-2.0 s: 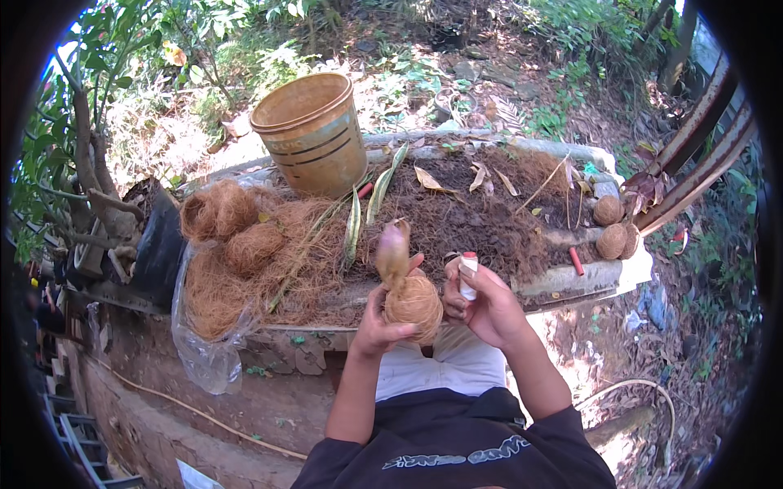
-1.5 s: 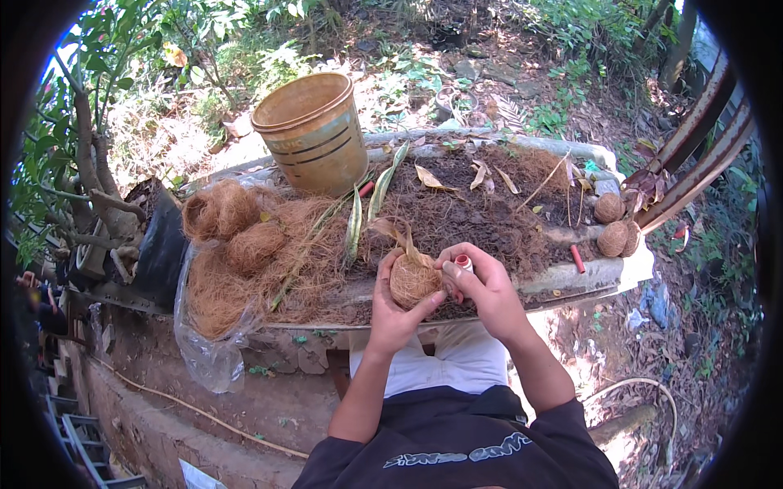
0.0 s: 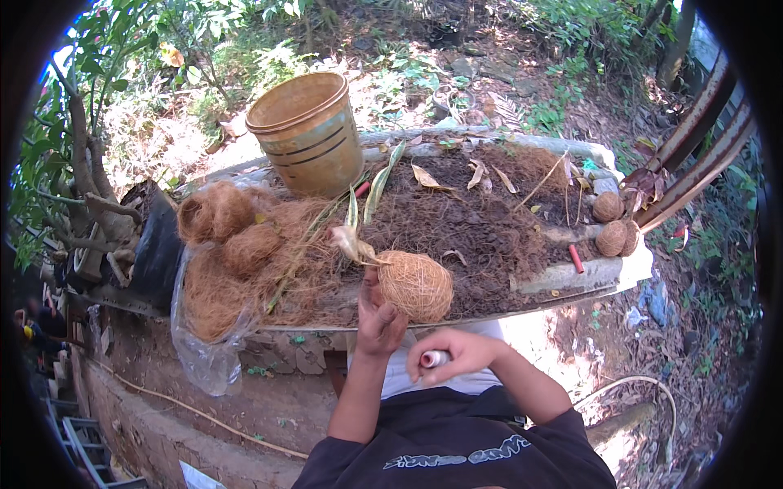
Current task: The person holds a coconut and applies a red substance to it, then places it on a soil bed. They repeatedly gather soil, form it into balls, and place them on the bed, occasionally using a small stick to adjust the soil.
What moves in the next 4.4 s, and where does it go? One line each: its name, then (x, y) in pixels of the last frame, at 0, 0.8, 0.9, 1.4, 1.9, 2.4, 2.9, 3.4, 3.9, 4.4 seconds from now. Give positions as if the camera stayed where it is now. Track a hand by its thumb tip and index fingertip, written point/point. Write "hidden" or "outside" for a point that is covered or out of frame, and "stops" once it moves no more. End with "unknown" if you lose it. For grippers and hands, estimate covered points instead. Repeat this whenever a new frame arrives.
coconut-fiber ball with leafy plant: (415, 287) (410, 271) (411, 268) (415, 267) (422, 281) (401, 287) (391, 275) (397, 286) (373, 270) (377, 277)
white thread spool with red core: (434, 358) (439, 282) (434, 285) (415, 332) (449, 324) (447, 268) (445, 258) (442, 259) (420, 266) (422, 265)
left hand: (385, 306)/(382, 258) (416, 288)/(396, 245) (413, 287)/(397, 247) (412, 284)/(395, 246) (385, 286)/(409, 257) (392, 297)/(396, 260) (397, 285)/(373, 248) (394, 292)/(376, 250) (389, 287)/(365, 245) (406, 291)/(363, 249)
right hand: (425, 387)/(414, 377) (425, 292)/(423, 288) (421, 298)/(423, 285) (396, 348)/(405, 332) (451, 340)/(432, 340) (436, 273)/(429, 272) (427, 268)/(420, 270) (420, 266)/(416, 269) (407, 270)/(401, 279) (409, 267)/(405, 279)

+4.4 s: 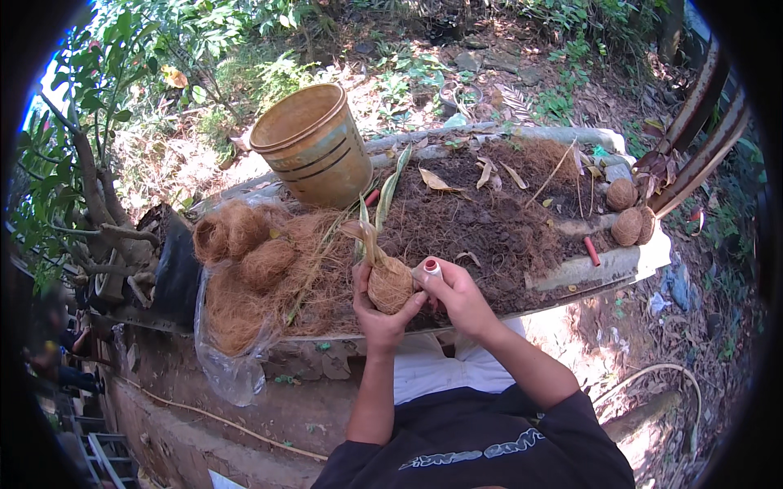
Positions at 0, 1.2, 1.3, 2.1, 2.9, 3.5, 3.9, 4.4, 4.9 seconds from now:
coconut-fiber ball with leafy plant: (390, 285) (356, 292) (359, 293) (355, 299) (330, 310) (313, 296) (365, 283) (522, 256) (592, 220)
white thread spool with red core: (432, 270) (401, 300) (405, 296) hidden hidden hidden hidden (368, 289) (368, 289)
left hand: (420, 296)/(375, 258) (363, 294)/(337, 275) (369, 297)/(343, 275) (371, 314)/(344, 272) (352, 300)/(314, 293) (299, 295)/(293, 278) (347, 288)/(337, 265) (484, 227)/(516, 228) (574, 193)/(588, 198)
right hand: (419, 274)/(417, 285) (382, 295)/(381, 306) (386, 289)/(385, 301) (381, 271)/(380, 292) (358, 328)/(358, 337) (372, 293)/(362, 262) (379, 309)/(381, 251) (519, 292)/(536, 253) (590, 255)/(614, 219)

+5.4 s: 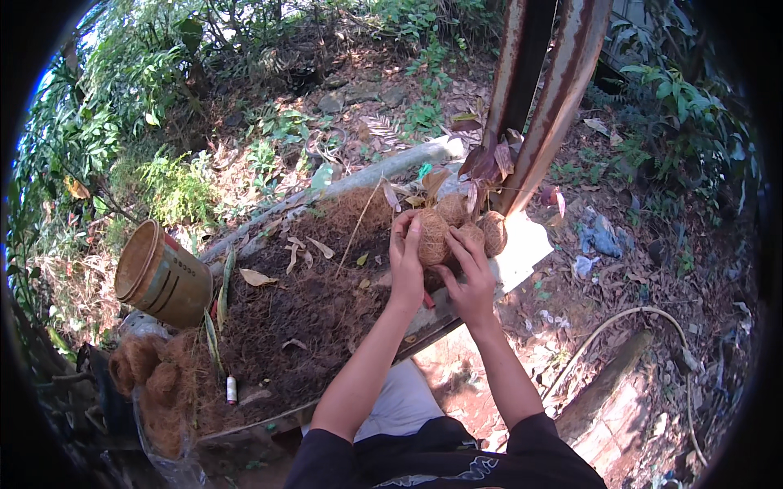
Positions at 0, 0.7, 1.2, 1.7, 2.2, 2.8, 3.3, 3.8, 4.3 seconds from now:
dark clump of soil: hidden hidden hidden hidden (305, 290) (273, 336) (254, 337) (260, 342) (261, 335)
left hand: (420, 224)/(417, 216) (433, 235)/(414, 216) (406, 320)/(391, 321) (288, 360)/(286, 358) (270, 357)/(258, 339) (268, 343)/(269, 333) (236, 324)/(250, 313) (248, 328)/(261, 331) (261, 329)/(261, 314)
right hand: (439, 271)/(448, 239) (452, 260)/(458, 252) (407, 314)/(414, 303) (326, 305)/(324, 290) (309, 298)/(303, 280) (275, 334)/(276, 327) (273, 338)/(269, 323) (325, 356)/(312, 336) (331, 330)/(317, 316)

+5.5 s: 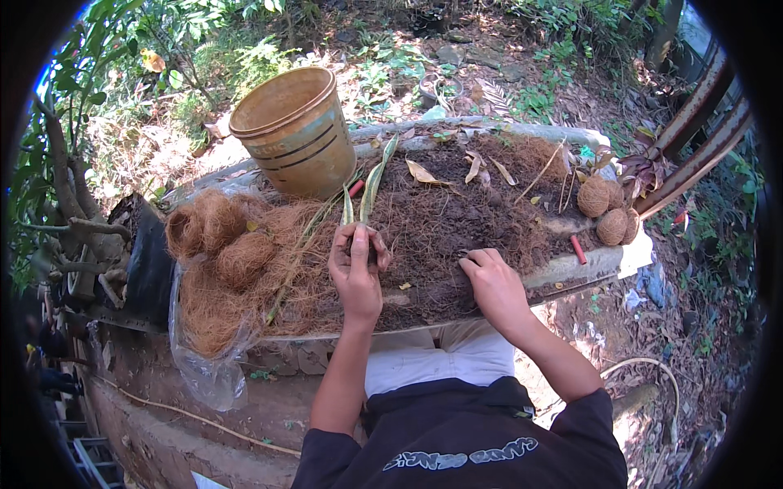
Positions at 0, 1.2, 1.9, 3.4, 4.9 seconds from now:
dark clump of soil: (367, 251) (400, 272) (411, 262) (438, 255) (427, 244)
left hand: (360, 231)/(369, 234) (408, 259)/(412, 262) (395, 243)/(417, 230) (426, 229)/(448, 229) (417, 214)/(440, 221)
right hand: (475, 278)/(466, 264) (451, 286)/(441, 267) (478, 277)/(460, 264) (451, 262)/(440, 255) (464, 222)/(456, 207)

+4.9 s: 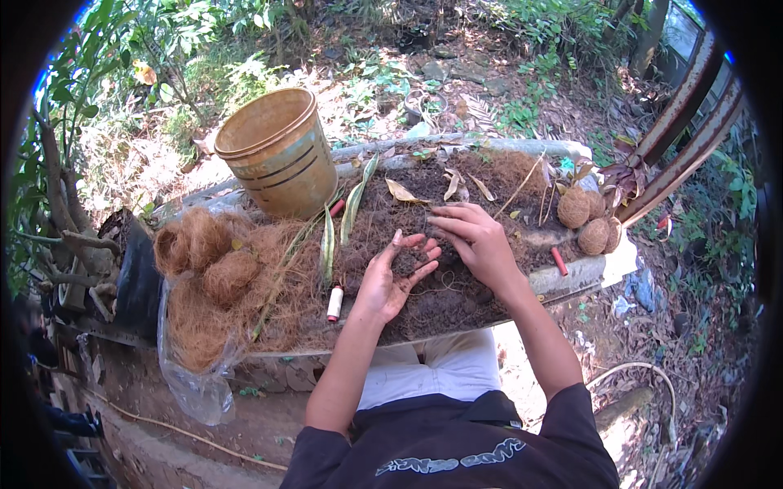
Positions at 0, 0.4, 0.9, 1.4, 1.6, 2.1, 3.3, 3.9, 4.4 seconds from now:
left hand: (396, 233)/(419, 239) (398, 241)/(419, 243) (401, 237)/(427, 245) (387, 237)/(419, 251) (393, 237)/(425, 254) (372, 227)/(386, 253) (384, 246)/(412, 251) (384, 243)/(425, 251) (377, 242)/(416, 250)
right hand: (443, 239)/(434, 225) (431, 273)/(419, 255) (419, 273)/(419, 239) (408, 268)/(404, 251) (411, 259)/(407, 246) (424, 275)/(424, 251) (424, 281)/(414, 262) (409, 269)/(406, 241) (406, 284)/(406, 246)

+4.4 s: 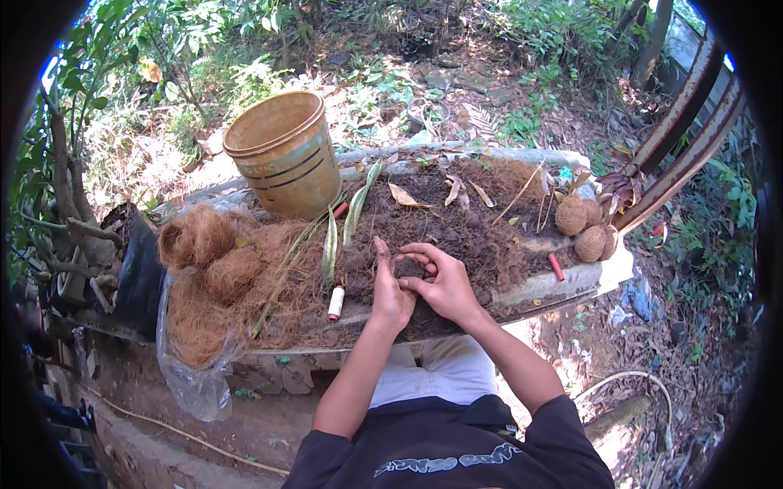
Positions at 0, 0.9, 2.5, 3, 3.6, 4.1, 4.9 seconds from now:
left hand: (379, 244)/(417, 253) (406, 253)/(424, 260) (392, 257)/(415, 263) (395, 247)/(420, 254) (392, 250)/(418, 257) (405, 251)/(414, 253) (414, 257)/(423, 258)
right hand: (406, 286)/(407, 249) (432, 290)/(418, 284) (414, 290)/(423, 245) (414, 280)/(415, 259) (409, 271)/(407, 253) (467, 235)/(474, 215) (478, 227)/(483, 215)

